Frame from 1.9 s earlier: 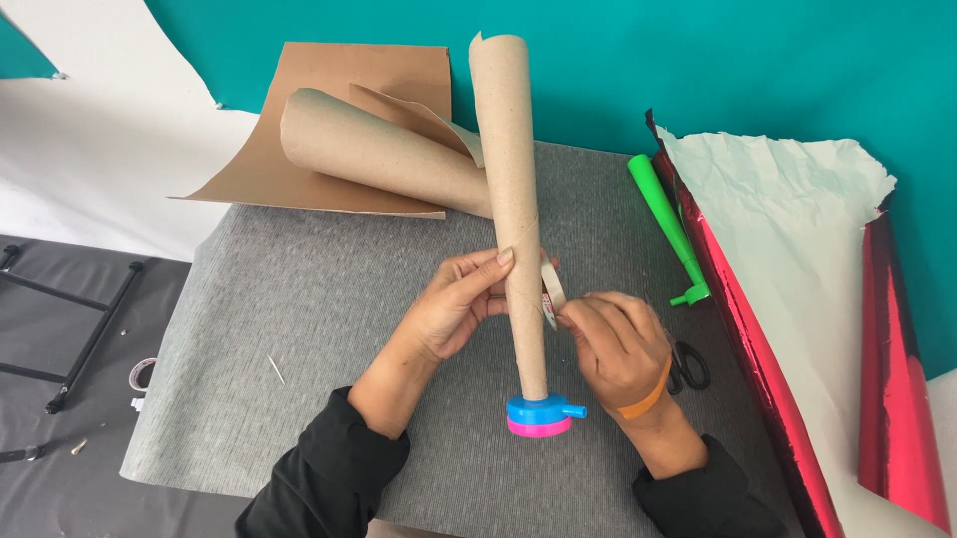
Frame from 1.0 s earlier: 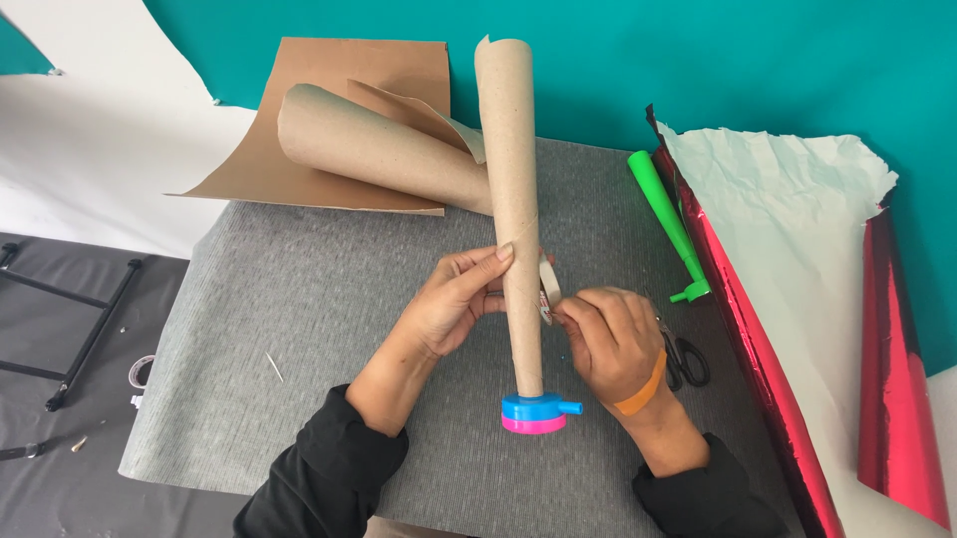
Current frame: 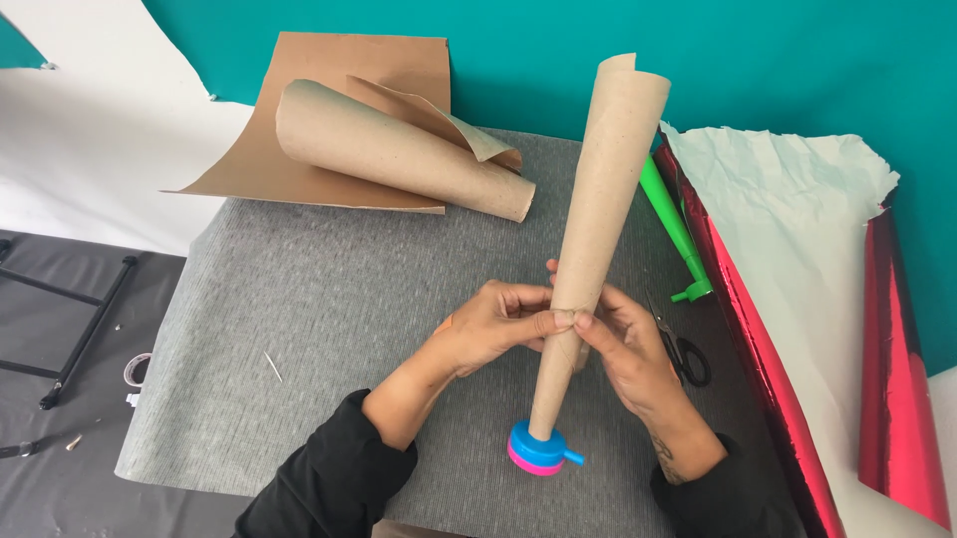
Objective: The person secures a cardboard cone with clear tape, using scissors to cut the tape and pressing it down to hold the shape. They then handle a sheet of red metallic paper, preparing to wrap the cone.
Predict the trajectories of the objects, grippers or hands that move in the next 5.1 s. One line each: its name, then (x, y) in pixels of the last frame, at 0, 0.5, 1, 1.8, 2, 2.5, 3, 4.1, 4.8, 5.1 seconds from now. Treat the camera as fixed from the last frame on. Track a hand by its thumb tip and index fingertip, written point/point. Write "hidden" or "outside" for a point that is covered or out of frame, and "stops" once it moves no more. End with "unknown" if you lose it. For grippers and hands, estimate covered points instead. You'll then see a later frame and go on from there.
cardboard cone with blue and pink mouthpiece: (585, 260) (595, 272) (634, 257) (655, 245) (579, 210) (534, 196) (533, 205) (568, 221) (602, 225) (597, 229)
roll of clear tape: (579, 356) (579, 364) (594, 368) (578, 313) (568, 305) (540, 287) (542, 295) (548, 327) (570, 333) (570, 330)
left hand: (581, 326)/(587, 305) (584, 335)/(587, 318) (585, 365)/(601, 326) (584, 342)/(591, 308) (556, 289)/(566, 270) (531, 256)/(541, 242) (532, 251)/(541, 249) (565, 290)/(560, 284) (554, 286)/(555, 256) (551, 286)/(564, 279)
right hand: (571, 313)/(560, 271) (580, 303)/(550, 278) (596, 315)/(572, 284) (592, 313)/(572, 267) (619, 301)/(599, 245) (554, 306)/(552, 302) (549, 307)/(553, 307) (561, 306)/(563, 323) (616, 282)/(603, 294) (619, 280)/(605, 291)

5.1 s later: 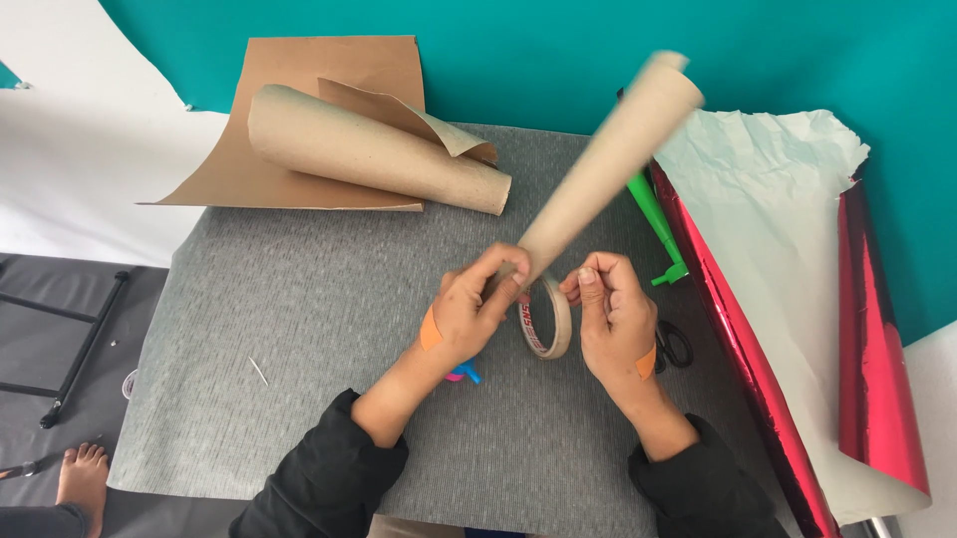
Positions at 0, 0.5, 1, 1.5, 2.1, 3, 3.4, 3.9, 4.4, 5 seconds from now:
cardboard cone with blue and pink mouthpiece: (565, 215) (567, 208) (571, 203) (561, 197) (574, 210) (567, 189) (575, 197) (582, 207) (583, 206) (525, 184)
roll of clear tape: (544, 317) (529, 319) (527, 330) (514, 322) (517, 337) (499, 353) (497, 359) (486, 371) (483, 371) (472, 400)
black-handled scissors: (667, 338) (667, 338) (667, 338) (667, 338) (667, 338) (621, 354) (608, 375) (557, 374) (565, 374) (619, 372)
left hand: (523, 275)/(536, 267) (519, 290)/(559, 270) (548, 300)/(549, 282) (536, 289)/(536, 279) (541, 296)/(545, 291) (533, 292)/(537, 287) (536, 299)/(541, 297) (542, 305)/(545, 306) (542, 306)/(547, 307) (518, 276)/(519, 275)
right hand: (590, 265)/(578, 277) (574, 276)/(564, 286) (566, 284)/(556, 291) (632, 270)/(621, 269) (520, 347)/(521, 363) (652, 388)/(650, 337) (636, 414)/(634, 334) (596, 400)/(598, 327) (608, 382)/(600, 340) (646, 390)/(655, 349)

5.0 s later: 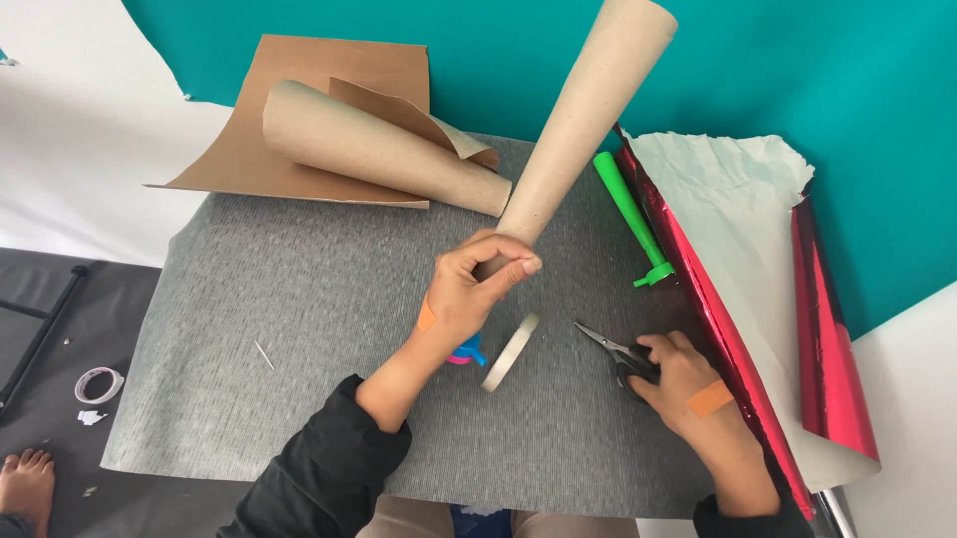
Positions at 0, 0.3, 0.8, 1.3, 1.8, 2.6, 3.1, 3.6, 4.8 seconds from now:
cardboard cone with blue and pink mouthpiece: (544, 182) (566, 187) (575, 197) (571, 197) (577, 203) (579, 204) (576, 215) (576, 232) (592, 276)
black-handled scissors: (622, 353) (633, 376) stops
small piece of clear tape: hidden hidden (549, 281) (553, 278) (553, 283) (551, 285) (569, 280) hidden (558, 256)
left hand: (534, 265)/(535, 264) (544, 276)/(544, 268) (550, 280)/(551, 274) (547, 278)/(547, 272) (552, 285)/(553, 279) (552, 287)/(555, 278) (558, 291)/(561, 272) (540, 287)/(559, 290) (534, 293)/(530, 277)
right hand: (633, 381)/(640, 345) (599, 315)/(596, 290) (548, 289)/(542, 280) (566, 270)/(540, 289) (547, 287)/(541, 284) (543, 294)/(547, 273) (585, 266)/(622, 266) (627, 262)/(691, 216) (556, 300)/(572, 236)

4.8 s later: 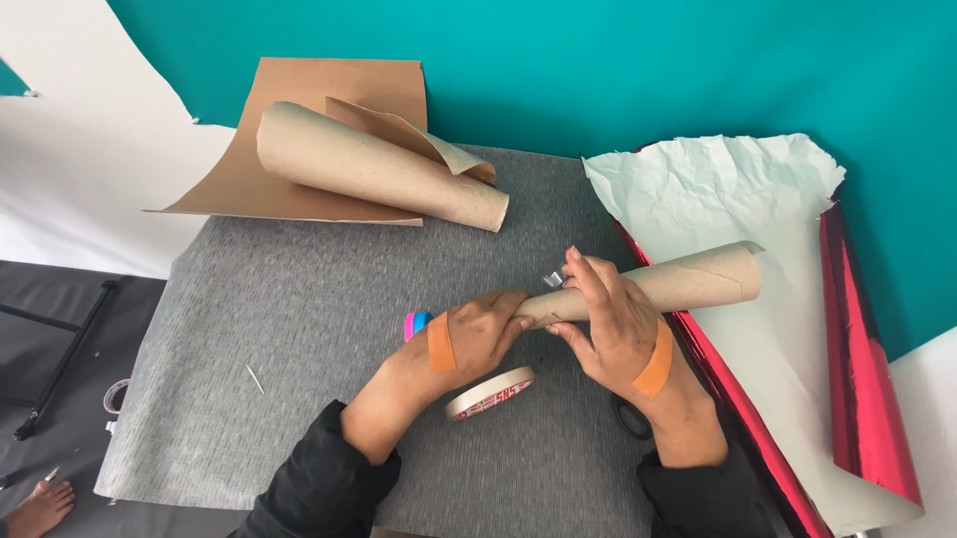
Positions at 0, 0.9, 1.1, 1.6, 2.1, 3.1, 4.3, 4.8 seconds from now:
cardboard cone with blue and pink mouthpiece: (591, 299) (600, 245) (596, 247) (586, 273) (578, 294) (570, 277) stops
small piece of clear tape: (553, 278) hidden hidden (542, 311) (557, 238) hidden (542, 303) (538, 306)
left hand: (528, 318)/(526, 299) (525, 290)/(523, 268) (523, 290)/(524, 275) (525, 314)/(520, 285) (528, 317)/(527, 291) (524, 298)/(523, 267) stops
right hand: (554, 323)/(565, 257) (552, 307)/(561, 318) (560, 308)/(549, 322) (565, 313)/(541, 321) (546, 305)/(595, 272) (579, 317)/(644, 249) (556, 307)/(579, 262) (550, 310)/(575, 265)

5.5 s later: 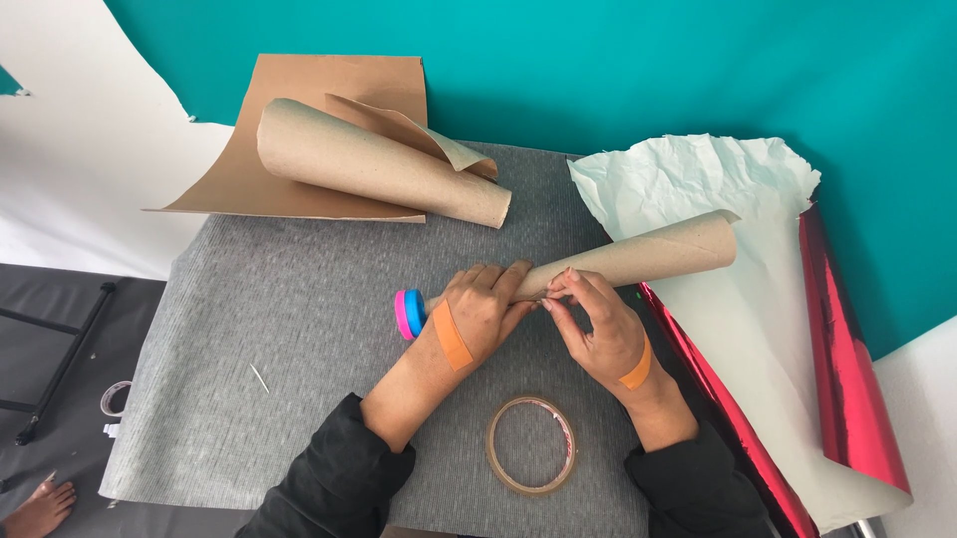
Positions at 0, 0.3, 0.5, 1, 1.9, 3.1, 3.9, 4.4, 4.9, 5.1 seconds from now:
cardboard cone with blue and pink mouthpiece: (576, 272) (576, 271) (576, 268) (578, 272) (573, 276) (599, 287) (590, 246) (579, 261) (554, 205) (484, 199)
left hand: (530, 305)/(525, 267) (531, 304)/(527, 267) (530, 303)/(526, 265) (534, 306)/(528, 267) (540, 317)/(530, 269) (553, 319)/(544, 286) (528, 287)/(519, 250) (520, 293)/(519, 253) (511, 285)/(510, 251) (500, 267)/(516, 243)
right hand: (551, 300)/(566, 266) (550, 298)/(560, 269) (549, 295)/(555, 273) (548, 289)/(595, 255) (544, 296)/(581, 236) (576, 278)/(599, 232) (648, 274)/(695, 262) (733, 232)/(718, 250) (699, 303)/(762, 220) (513, 315)/(508, 271)

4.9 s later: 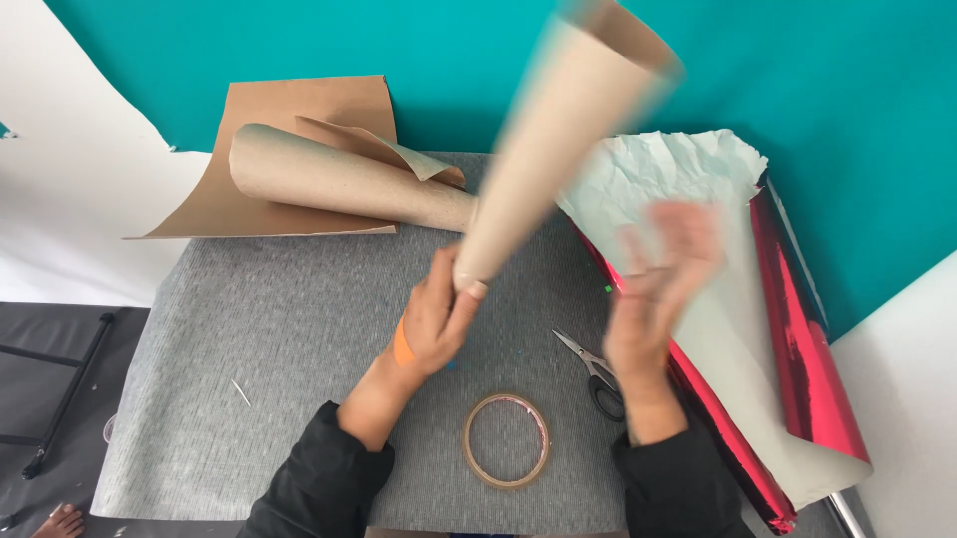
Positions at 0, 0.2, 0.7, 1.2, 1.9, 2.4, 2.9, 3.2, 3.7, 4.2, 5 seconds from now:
cardboard cone with blue and pink mouthpiece: (508, 209) (442, 208) (424, 274) (440, 269) (360, 246) (374, 242) (378, 244) (381, 239) (387, 234) (383, 245) (391, 228)
left hand: (472, 288)/(471, 255) (459, 271)/(479, 247) (332, 179)/(385, 163) (390, 190)/(414, 177) (312, 202)/(324, 211) (347, 195)/(360, 202) (374, 202)/(376, 210) (393, 202)/(382, 215) (407, 204)/(408, 215) (403, 219)/(395, 234) (422, 210)/(423, 231)
right hand: (633, 291)/(695, 209) (477, 317)/(474, 275) (492, 347)/(478, 374) (485, 325)/(462, 347) (522, 278)/(501, 261) (543, 259)/(506, 278) (496, 295)/(493, 274) (480, 326)/(474, 300) (479, 333)/(478, 302) (462, 343)/(478, 301) (477, 319)/(462, 335)

